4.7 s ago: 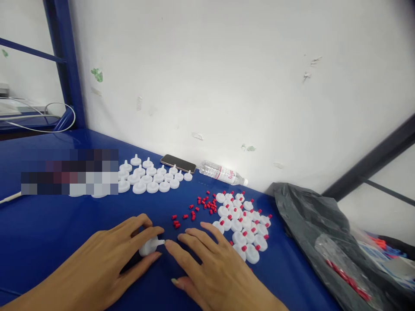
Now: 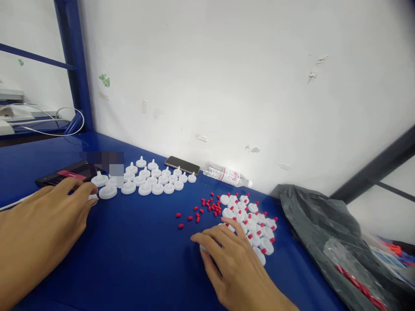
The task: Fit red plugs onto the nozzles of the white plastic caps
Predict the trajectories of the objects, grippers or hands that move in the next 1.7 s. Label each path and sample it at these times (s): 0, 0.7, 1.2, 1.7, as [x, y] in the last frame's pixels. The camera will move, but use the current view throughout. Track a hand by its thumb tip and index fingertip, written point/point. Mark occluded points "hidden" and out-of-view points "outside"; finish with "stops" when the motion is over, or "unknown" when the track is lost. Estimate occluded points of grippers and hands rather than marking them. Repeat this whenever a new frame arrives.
white plastic nozzle cap: [205, 248] [219, 238] hidden hidden
right hand: [204, 246]/[192, 241] [207, 228]/[208, 212] [215, 228]/[204, 227] [214, 231]/[201, 229]

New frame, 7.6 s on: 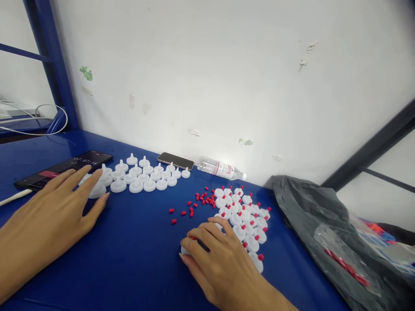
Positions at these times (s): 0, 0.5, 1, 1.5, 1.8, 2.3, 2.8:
white plastic nozzle cap: hidden [213, 231] [213, 230] [211, 233] [214, 230] [202, 228] [202, 228]
white plastic nozzle cap: [97, 190] [97, 199] [100, 201] [101, 201] [101, 201] [102, 202] [117, 206]
small red plug: hidden [210, 244] [207, 241] [210, 246] [215, 242] [206, 221] [206, 221]
left hand: [104, 195]/[102, 169] [105, 195]/[106, 179] [109, 197]/[111, 179] [108, 197]/[111, 181] [108, 197]/[110, 182] [110, 199]/[112, 182] [120, 209]/[128, 190]
right hand: [183, 251]/[182, 250] [218, 209]/[206, 197] [220, 213]/[207, 200] [218, 215]/[204, 209] [223, 216]/[202, 208] [215, 216]/[202, 214] [233, 214]/[206, 206]

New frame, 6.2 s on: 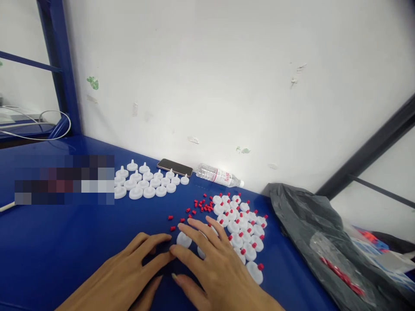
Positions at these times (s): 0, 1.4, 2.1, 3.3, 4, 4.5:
white plastic nozzle cap: [184, 239] [213, 235] [224, 228] hidden hidden hidden
white plastic nozzle cap: [136, 193] [136, 193] [136, 193] [136, 193] [143, 198] [147, 201]
right hand: [176, 273]/[171, 248] [210, 232]/[203, 217] [222, 224]/[214, 204] [221, 214]/[217, 203] [198, 238]/[190, 237] [200, 237]/[191, 237]

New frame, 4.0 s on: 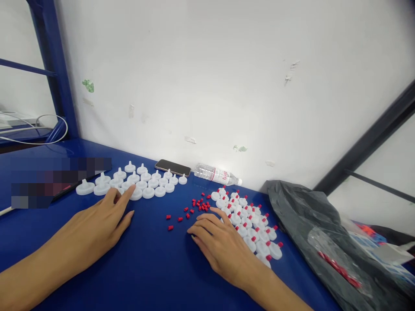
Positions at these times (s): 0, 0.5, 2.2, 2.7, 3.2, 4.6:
white plastic nozzle cap: [141, 198] [145, 202] [164, 258] [170, 261] [175, 263] hidden
white plastic nozzle cap: [148, 192] [148, 192] [148, 192] [148, 192] [148, 192] [149, 229]
small red plug: hidden hidden [182, 255] [181, 266] hidden hidden
right hand: [196, 236]/[188, 235] [197, 236]/[189, 235] [179, 257]/[177, 259] [182, 265]/[180, 278] [189, 256]/[195, 275] [192, 238]/[181, 221]

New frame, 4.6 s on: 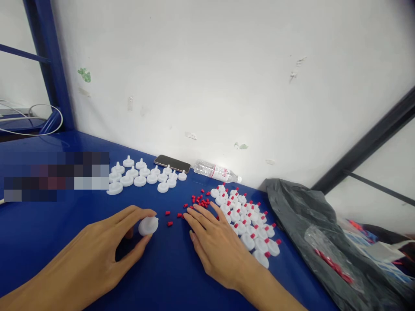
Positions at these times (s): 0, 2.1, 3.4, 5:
white plastic nozzle cap: [148, 225] [169, 260] hidden hidden
white plastic nozzle cap: [114, 187] [114, 187] [123, 199] [164, 253]
left hand: [150, 232]/[153, 216] [158, 286]/[170, 249] [124, 204]/[134, 180] [143, 271]/[172, 253]
right hand: [191, 234]/[181, 217] [179, 263]/[185, 277] [216, 214]/[205, 205] [175, 250]/[176, 252]

